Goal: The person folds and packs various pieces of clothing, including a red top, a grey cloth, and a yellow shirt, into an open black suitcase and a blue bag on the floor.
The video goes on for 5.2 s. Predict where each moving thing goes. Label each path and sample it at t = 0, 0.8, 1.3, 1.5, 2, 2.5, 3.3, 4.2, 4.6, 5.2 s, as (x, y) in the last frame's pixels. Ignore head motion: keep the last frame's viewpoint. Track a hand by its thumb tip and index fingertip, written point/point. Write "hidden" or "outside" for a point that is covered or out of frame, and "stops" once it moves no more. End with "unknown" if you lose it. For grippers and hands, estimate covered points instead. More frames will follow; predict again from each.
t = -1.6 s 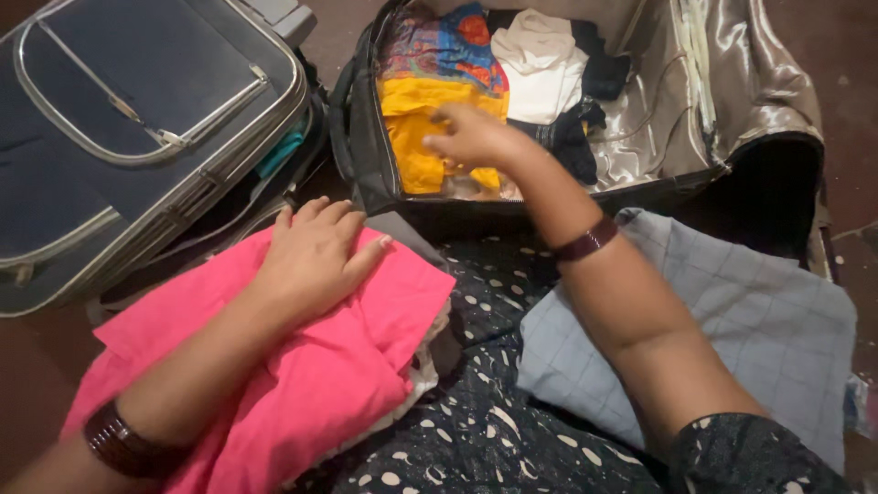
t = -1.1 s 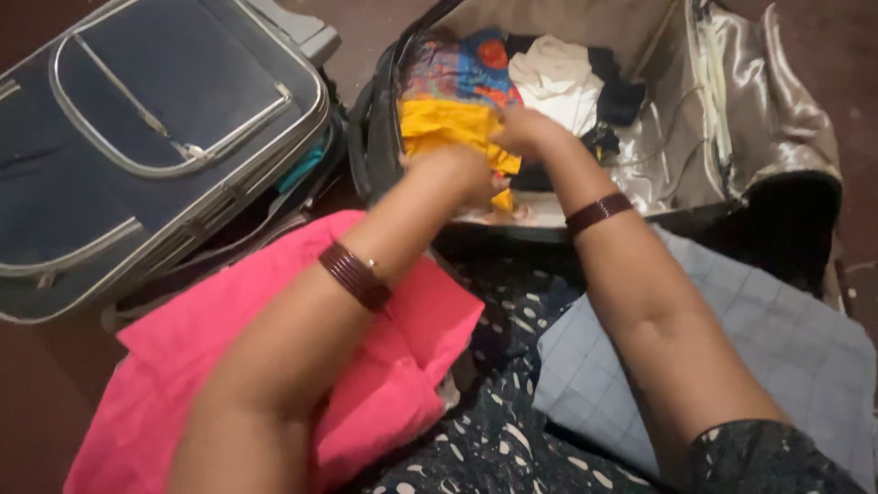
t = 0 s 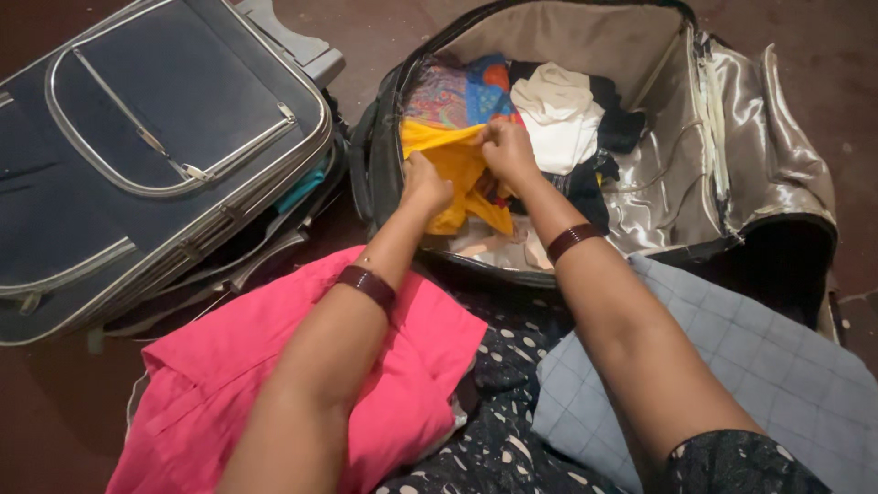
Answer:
yellow and blue paisley garment: (457, 130) (480, 130) (516, 146) (470, 123) (469, 197) (453, 186) (644, 288) (740, 373) (717, 417) (608, 417)
left hand: (449, 184)/(415, 156) (470, 182)/(452, 160) (470, 142)/(479, 152) (431, 121)/(467, 134) (385, 109)/(444, 97) (369, 95)/(430, 82) (493, 132)/(525, 159) (572, 221)/(584, 245) (616, 298)/(611, 234) (627, 404)/(671, 340)
right hand: (492, 144)/(484, 143) (481, 116)/(499, 130) (516, 116)/(512, 113) (484, 140)/(459, 111) (498, 147)/(488, 111) (501, 165)/(474, 136) (662, 191)/(615, 169) (849, 286)/(815, 235) (800, 362)/(824, 305) (577, 45)/(579, 48)

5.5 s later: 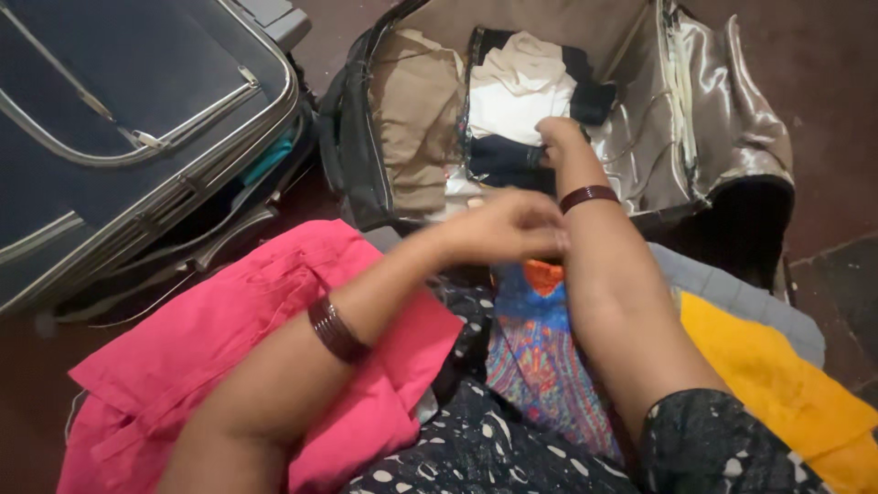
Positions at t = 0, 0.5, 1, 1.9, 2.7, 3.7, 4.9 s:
white garment: (519, 91) (526, 86) (535, 88) (396, 146) (439, 171) (462, 168) (374, 85)
left hand: (564, 246)/(566, 237) (455, 145)/(456, 151) (451, 130)/(454, 141) (415, 97)/(451, 102) (432, 115)/(468, 124) (404, 90)/(452, 102) unknown
right hand: (538, 122)/(541, 122) (539, 128)/(538, 134) (550, 87)/(549, 82) (469, 112)/(468, 116) (434, 111)/(424, 83) (489, 146)/(473, 149) (410, 171)/(420, 148)

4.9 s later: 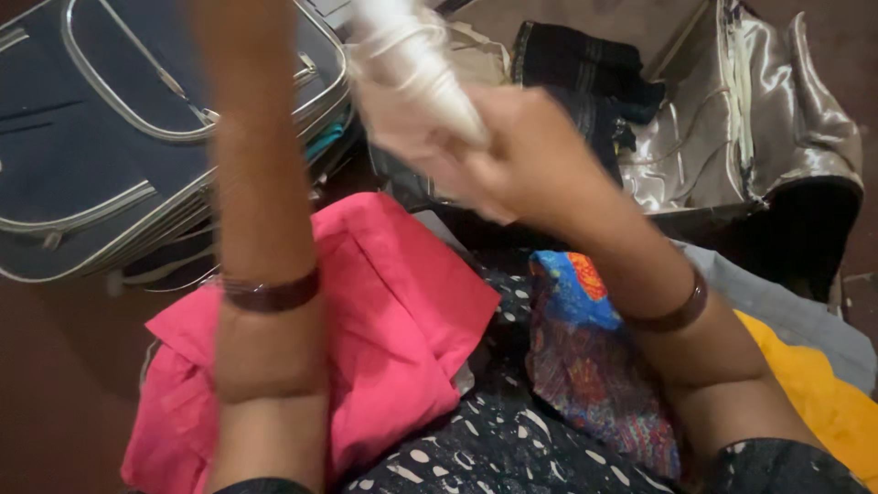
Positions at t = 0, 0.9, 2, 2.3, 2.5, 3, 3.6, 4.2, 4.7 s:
white garment: (412, 69) (313, 314) stops
black garment with gold trim: (576, 85) (576, 85) (468, 92) (450, 65) (444, 86) (468, 77) (470, 77) (482, 78) (330, 40)
right hand: (442, 158)/(453, 135) (507, 94)/(501, 103) (543, 76)/(510, 64) (519, 61)/(492, 60) (524, 73)/(511, 73) (544, 45)/(499, 56) (548, 53)/(473, 51) (537, 48)/(508, 41) (522, 69)/(527, 62)

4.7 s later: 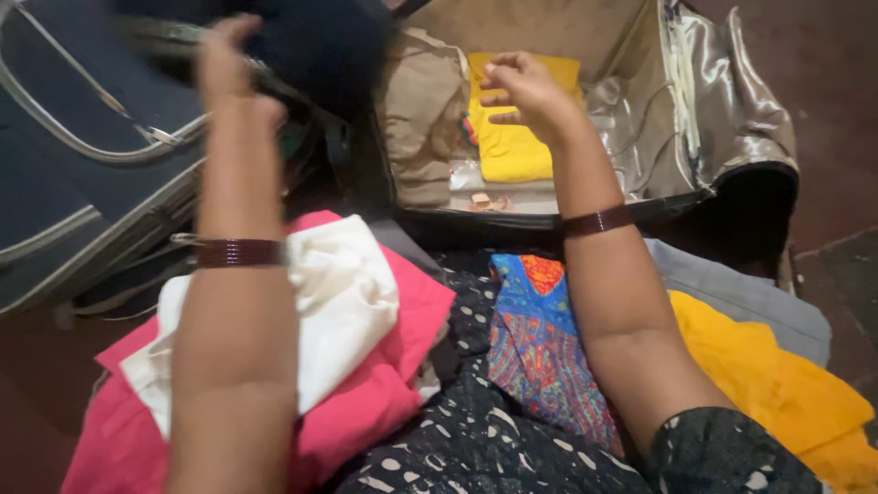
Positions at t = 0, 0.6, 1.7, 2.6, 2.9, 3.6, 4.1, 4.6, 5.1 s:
black garment with gold trim: (295, 48) (120, 74) (110, 90) stops
folded yellow shirt: (521, 123) (521, 123) (529, 50) (545, 132) (658, 289) (653, 367) (635, 342) stops
left hand: (252, 21)/(243, 16) (123, 93)/(105, 116) (355, 44)/(348, 58) (422, 45)/(469, 33) (534, 182)/(560, 189) (588, 282)/(590, 283) (585, 316)/(583, 228) (417, 145)/(415, 144) (387, 90)/(401, 121)
right hand: (493, 70)/(498, 63) (548, 114)/(553, 113) (565, 22)/(558, 6) (722, 66)/(717, 28) (787, 246)/(784, 213) (665, 340)/(685, 199) (603, 250)/(584, 229) (453, 126)/(456, 113) (413, 119)/(417, 108)

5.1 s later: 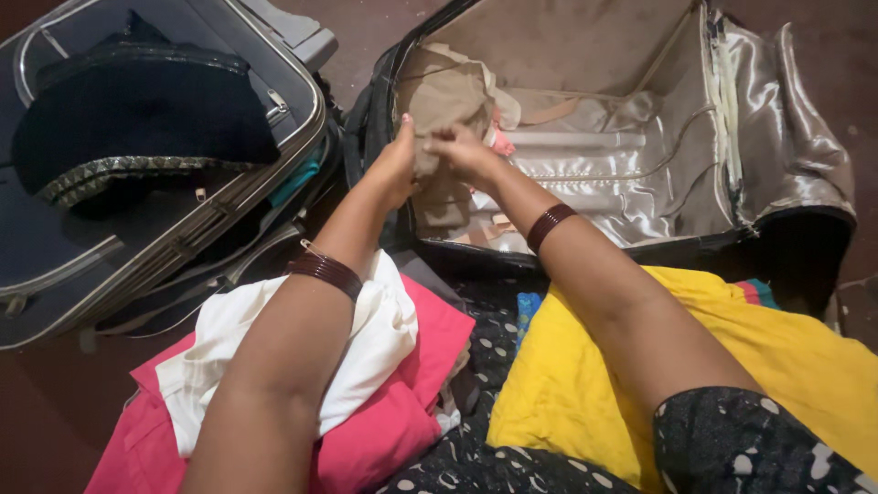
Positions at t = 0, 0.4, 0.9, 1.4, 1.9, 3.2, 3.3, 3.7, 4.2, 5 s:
beige garment: (447, 126) (453, 136) (471, 138) (496, 150) (503, 130) (424, 95) (428, 100) (421, 63) (479, 154) (484, 338)
left hand: (405, 116)/(418, 144) (415, 126)/(414, 147) (469, 206)/(457, 182) (469, 182)/(470, 178) (468, 122)/(469, 117) (359, 39)/(401, 52) (349, 37)/(381, 54) (428, 96)/(410, 50) (399, 103)/(447, 84) (498, 273)/(491, 239)
right hand: (430, 143)/(434, 131) (490, 131)/(490, 130) (458, 124)/(483, 138) (507, 123)/(505, 127) (547, 76)/(523, 77) (445, 110)/(448, 40) (453, 90)/(453, 55) unknown

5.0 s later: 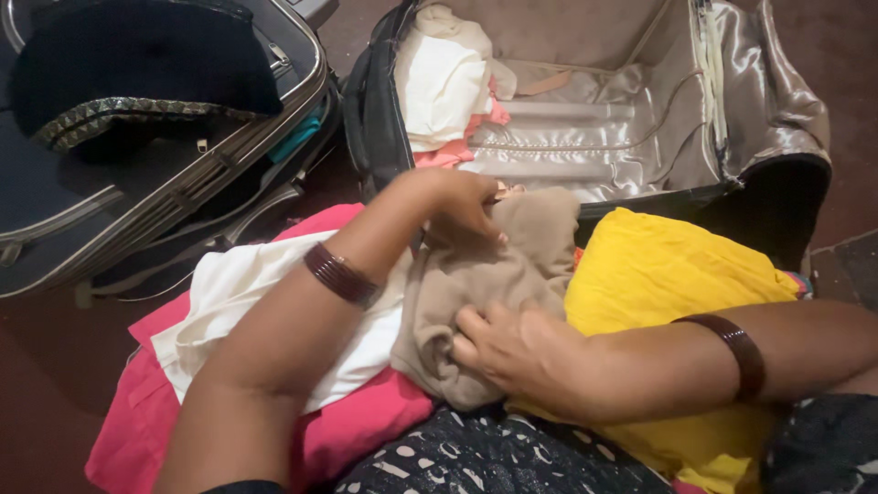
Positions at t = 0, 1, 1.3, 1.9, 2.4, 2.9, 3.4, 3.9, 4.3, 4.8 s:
beige garment: (487, 295) (557, 161) outside (777, 306) (772, 288) (803, 128) (715, 242) (712, 248) (715, 234) (715, 234)
white folded cloth: (442, 89) (442, 89) (442, 89) (442, 89) (442, 89) (442, 89) (442, 89) (442, 89) (439, 77) (463, 35)
left hand: (497, 241)/(491, 209) (435, 119)/(444, 155) (505, 158)/(511, 134) (618, 273)/(644, 208) (637, 338)/(684, 234) (618, 343)/(642, 221) (600, 215)/(603, 194) (656, 289)/(664, 226) (508, 156)/(512, 154) (427, 103)/(408, 113)
right hand: (500, 361)/(474, 335) (608, 203)/(584, 112) (818, 207)/outside (699, 435)/(653, 330) (667, 384)/(657, 271) (769, 186)/(808, 74) (680, 296)/(678, 228) (508, 83)/(527, 73) (448, 89)/(464, 116) (485, 51)/(480, 48)

